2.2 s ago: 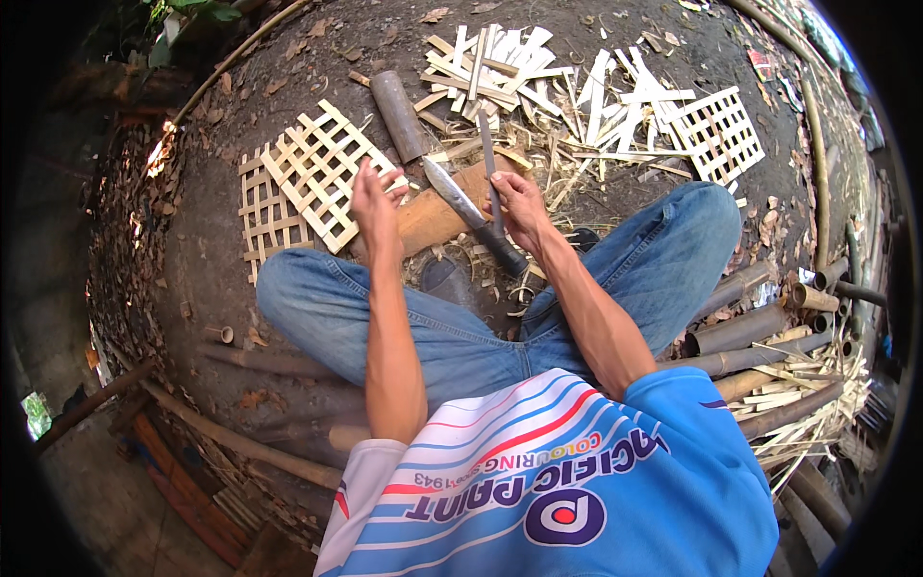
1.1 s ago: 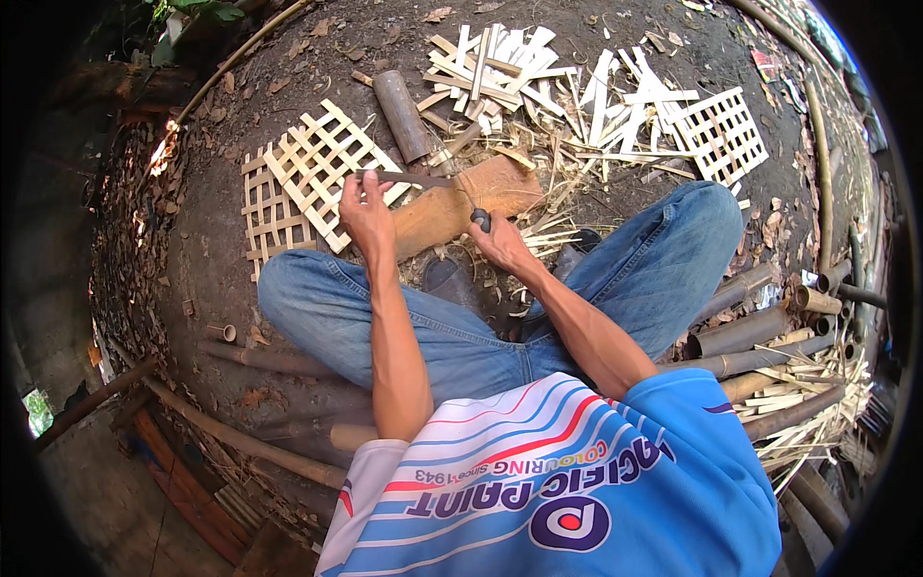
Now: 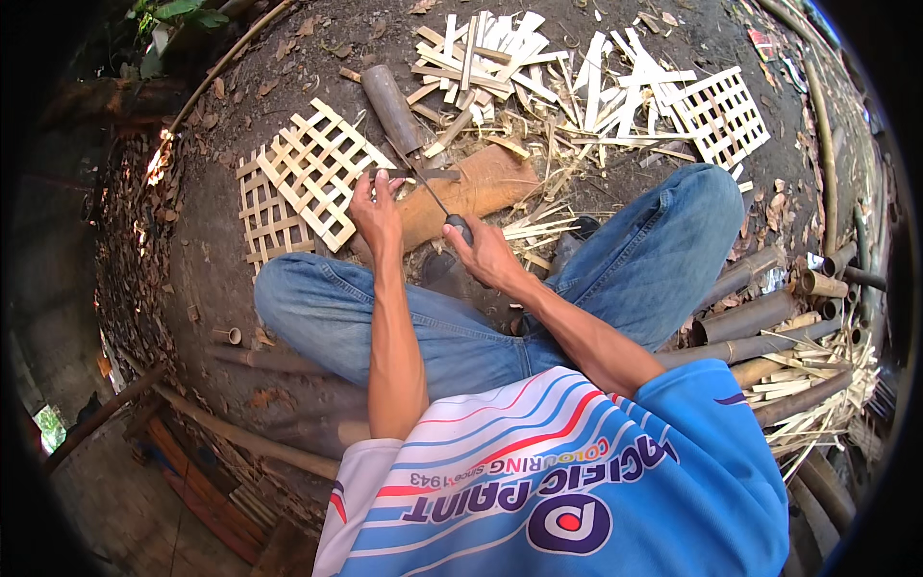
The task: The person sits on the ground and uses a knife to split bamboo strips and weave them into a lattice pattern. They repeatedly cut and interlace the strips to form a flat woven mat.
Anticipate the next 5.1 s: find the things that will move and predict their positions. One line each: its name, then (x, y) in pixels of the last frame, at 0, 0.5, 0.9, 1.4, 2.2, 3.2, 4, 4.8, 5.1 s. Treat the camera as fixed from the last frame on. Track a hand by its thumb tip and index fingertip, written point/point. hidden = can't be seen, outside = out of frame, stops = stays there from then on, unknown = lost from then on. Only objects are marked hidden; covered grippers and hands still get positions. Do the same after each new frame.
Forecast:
knife with black handle: (440, 203) (454, 210) (464, 213) (474, 213) (476, 204) (439, 169) (471, 188) (458, 172) (458, 172)
dark flat bamboo strip: (414, 173) (413, 175) (412, 173) (410, 173) (406, 146) (417, 217) (407, 212) (425, 173) (478, 160)
left hand: (382, 172)/(383, 173) (381, 172)/(380, 171) (380, 170)/(381, 173) (379, 168)/(381, 171) (408, 145)/(409, 143) (417, 223)/(430, 211) (422, 223)/(416, 203) (431, 203)/(432, 212) (453, 204)/(459, 221)
right hand: (445, 232)/(461, 233) (455, 234)/(470, 237) (464, 230)/(481, 235) (471, 231)/(488, 234) (479, 236)/(497, 232) (478, 204)/(490, 205) (488, 221)/(505, 217) (457, 211)/(454, 217) (484, 197)/(483, 203)

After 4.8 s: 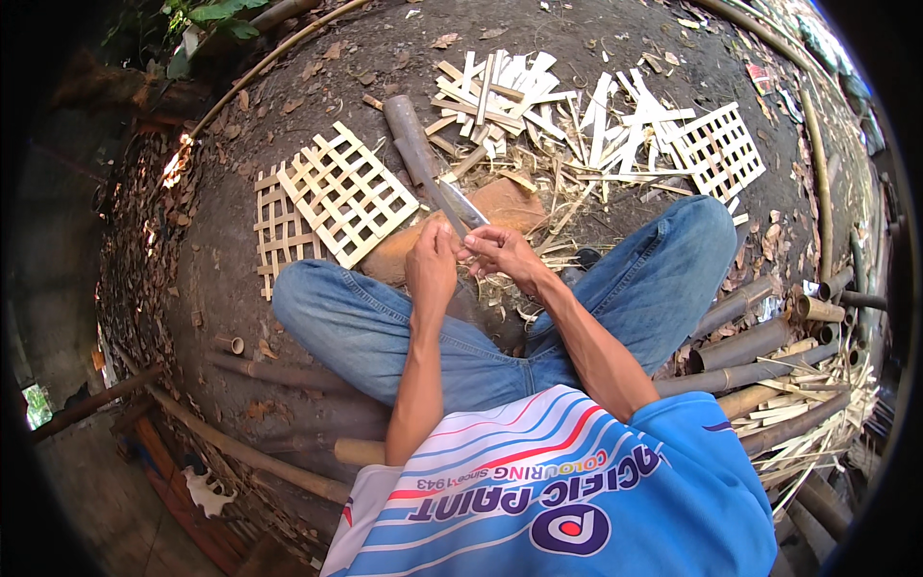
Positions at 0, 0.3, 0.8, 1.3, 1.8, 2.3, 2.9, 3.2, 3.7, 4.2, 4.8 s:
dark flat bamboo strip: (440, 199) (488, 191) (408, 223) (435, 213) (236, 230) (360, 222) (364, 222) (361, 222) (361, 221) (362, 220) (401, 222)
left hand: (444, 228)/(444, 237) (465, 229)/(470, 246) (438, 220)/(436, 215) (454, 225)/(455, 218) (248, 226)/(251, 218) (383, 216)/(388, 216) (384, 220)/(394, 221) (382, 220)/(390, 221) (381, 218)/(389, 218) (387, 217)/(395, 219) (430, 257)/(432, 256)
right hand: (468, 237)/(465, 243) (493, 227)/(492, 232) (474, 246)/(473, 252) (476, 247)/(480, 255) (480, 237)/(481, 238) (493, 270)/(494, 262) (494, 274)/(498, 266) (495, 276)/(500, 268) (496, 276)/(501, 270) (493, 269)/(497, 261) (465, 266)/(471, 282)

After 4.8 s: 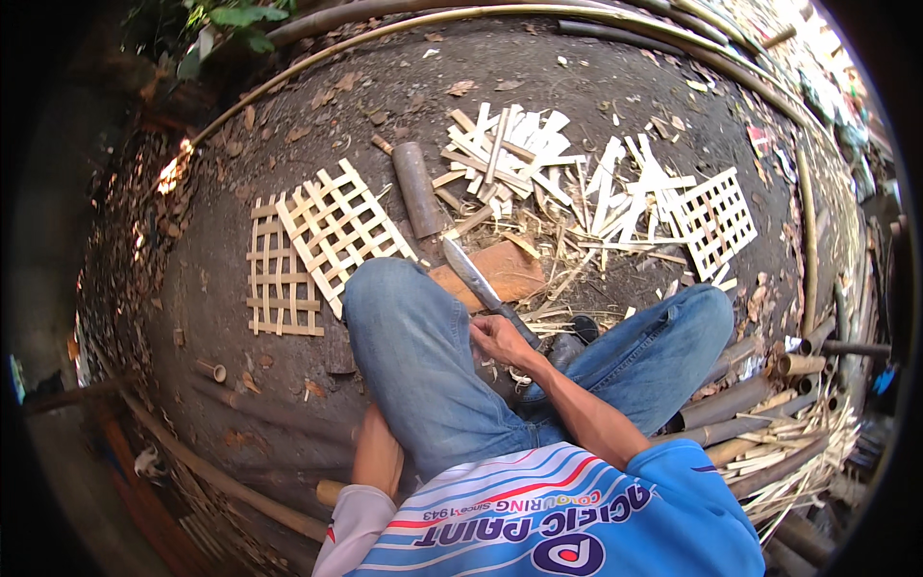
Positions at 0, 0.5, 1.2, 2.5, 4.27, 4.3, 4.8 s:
dark flat bamboo strip: (412, 280) (447, 293) (506, 148) stops
thin dark bamboo sliver: hidden hidden hidden (563, 255) (497, 250) stops
left hand: (428, 310)/(430, 309) (416, 306)/(417, 303) (279, 214)/(286, 195) (443, 261)/(438, 240) (447, 275)/(442, 255) (447, 275)/(441, 256) (440, 276)/(434, 259)
right hand: (466, 326)/(469, 342) (465, 327)/(466, 346) (509, 294)/(516, 298) (557, 279)/(570, 288) (607, 234)/(604, 231) (620, 214)/(618, 211) (632, 211)/(642, 208)

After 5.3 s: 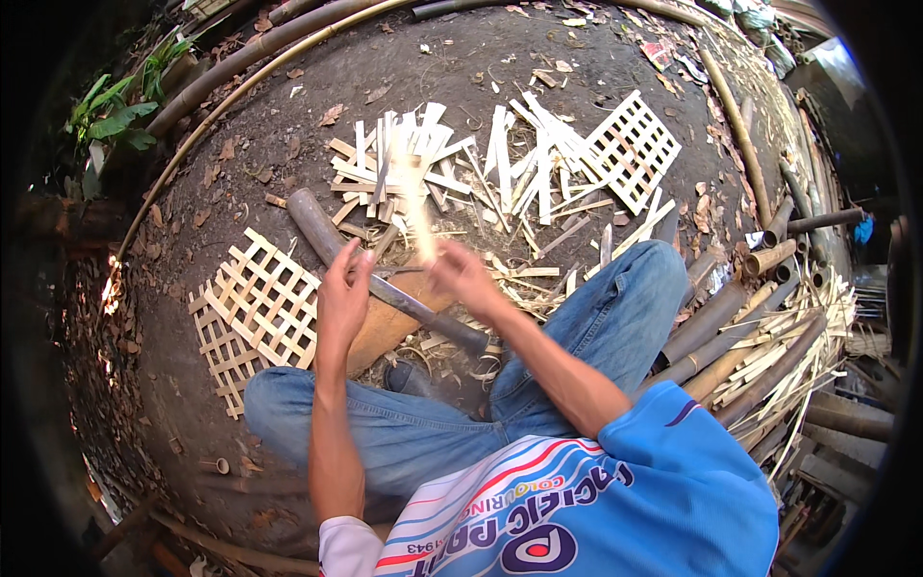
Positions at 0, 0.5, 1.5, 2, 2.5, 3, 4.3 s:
knife with black handle: (425, 314) (425, 314) (425, 314) hidden hidden hidden (409, 325)
pale bamboo strip: (412, 202) (364, 281) (358, 279) (349, 275) (348, 277) (357, 267) (362, 324)
pale bamboo strip: hidden hidden (472, 162) (360, 264) (357, 268) (362, 263) (366, 322)
left hand: (364, 258)/(352, 249) (341, 258)/(358, 268) (335, 253)/(351, 243) (327, 247)/(349, 233) (322, 246)/(347, 231) (330, 243)/(360, 232) (349, 333)/(346, 336)
right hand: (432, 263)/(428, 249) (414, 332)/(403, 322) (473, 220)/(475, 212) (406, 318)/(400, 304) (403, 328)/(395, 305) (402, 326)/(394, 309) (415, 347)/(427, 338)

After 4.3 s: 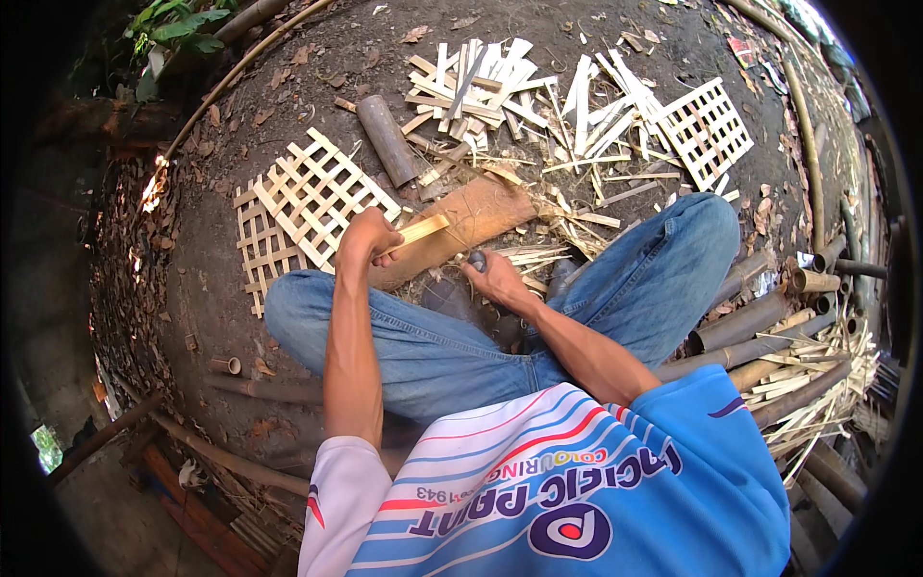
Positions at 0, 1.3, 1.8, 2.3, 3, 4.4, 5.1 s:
knife with black handle: (461, 242) (455, 235) (453, 234) (478, 231) stops
pale bamboo strip: (414, 232) (414, 231) (410, 230) (447, 140) (461, 145) (443, 141) (443, 129)
pale bamboo strip: (418, 231) (418, 229) (415, 227) (454, 134) (466, 144) (447, 140) (446, 127)
woven bamboo lattice: (705, 131) (705, 131) (705, 131) (705, 131) (705, 131) (717, 104) (726, 134)
left hand: (399, 239)/(394, 242) (402, 236)/(398, 242) (394, 234)/(390, 235) (425, 176)/(428, 175) (451, 178)/(449, 202) (444, 173)/(454, 185) (448, 163)/(454, 174)
right hand: (462, 266)/(475, 262) (457, 274)/(467, 266) (462, 267)/(475, 263) (474, 167)/(479, 164) (535, 101)/(536, 116) (665, 28)/(664, 28) (687, 55)/(684, 49)

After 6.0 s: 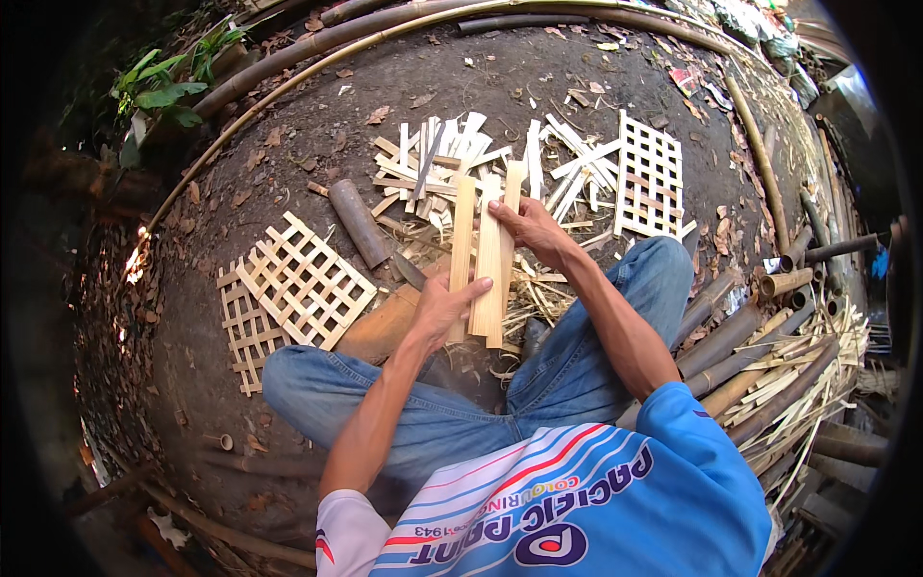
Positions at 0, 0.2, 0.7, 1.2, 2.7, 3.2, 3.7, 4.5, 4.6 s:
pale bamboo strip: (461, 257) (461, 255) (468, 254) (461, 252) (416, 260) (454, 266) (463, 268) stops
pale bamboo strip: (464, 254) (464, 252) (472, 251) (465, 249) (440, 240) (456, 264) (466, 266) (472, 273) (470, 272)
whitish bamboo strip: (487, 257) (491, 253) (479, 255) (477, 254) (500, 255) (486, 260) (493, 265) (474, 273) (473, 272)
brown bamboo strip: (506, 248) (514, 240) (513, 256) (520, 249) (526, 235) (522, 237) (516, 241) (509, 251) (510, 250)
left hand: (489, 280)/(485, 276) (487, 274)/(483, 273) (481, 267)/(488, 262) (479, 270)/(493, 261) (442, 257)/(448, 257) (476, 270)/(481, 275) (486, 276)/(490, 282) (462, 254)/(489, 266) (463, 255)/(494, 274)
right hand: (493, 201)/(491, 214) (497, 202)/(494, 211) (489, 208)/(486, 217) (486, 215)/(498, 209) (504, 197)/(505, 205) (491, 207)/(496, 213) (493, 211)/(497, 217) (481, 220)/(487, 218) (481, 219)/(487, 217)

